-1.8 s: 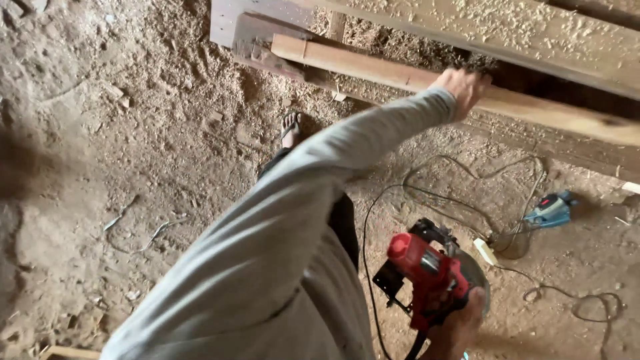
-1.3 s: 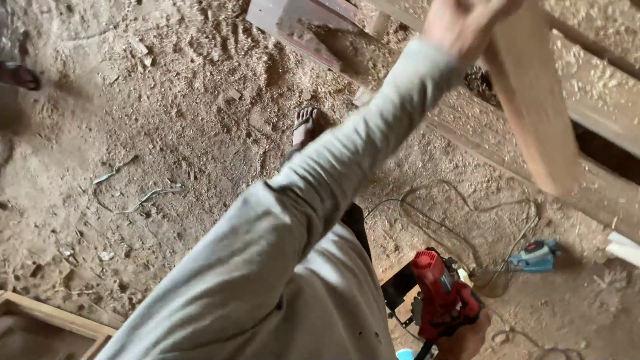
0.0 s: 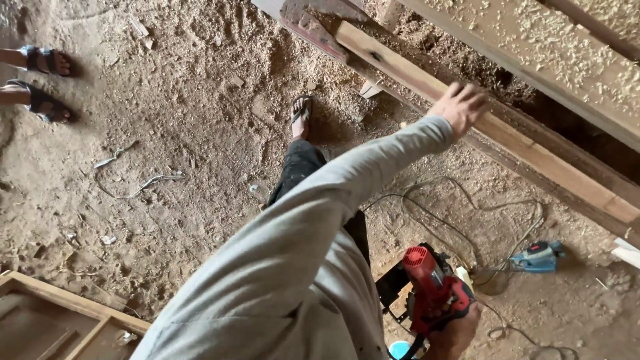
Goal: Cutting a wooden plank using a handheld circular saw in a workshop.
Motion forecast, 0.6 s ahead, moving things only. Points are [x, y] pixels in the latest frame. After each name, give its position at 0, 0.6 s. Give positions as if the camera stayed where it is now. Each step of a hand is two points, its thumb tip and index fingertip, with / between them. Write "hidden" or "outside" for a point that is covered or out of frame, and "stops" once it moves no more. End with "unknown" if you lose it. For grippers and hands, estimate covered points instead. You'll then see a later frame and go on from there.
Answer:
red handheld circular saw: [430, 289] [412, 249]
long light wooden plank: [485, 122] [460, 113]
left hand: [459, 120]/[494, 102] [404, 75]/[412, 55]
right hand: [476, 304]/[456, 289] [467, 282]/[458, 256]

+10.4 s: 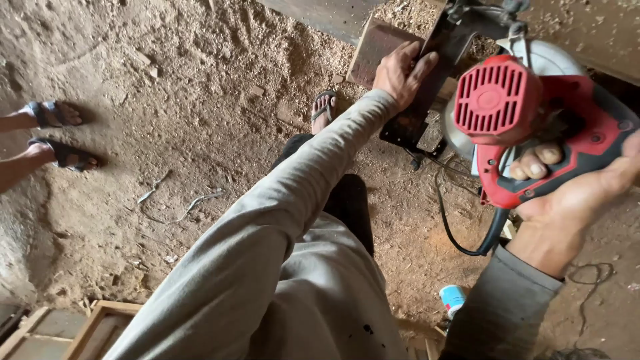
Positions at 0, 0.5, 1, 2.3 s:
right hand: outside/[554, 130] outside/[563, 156] outside/[566, 154] outside/[575, 153]

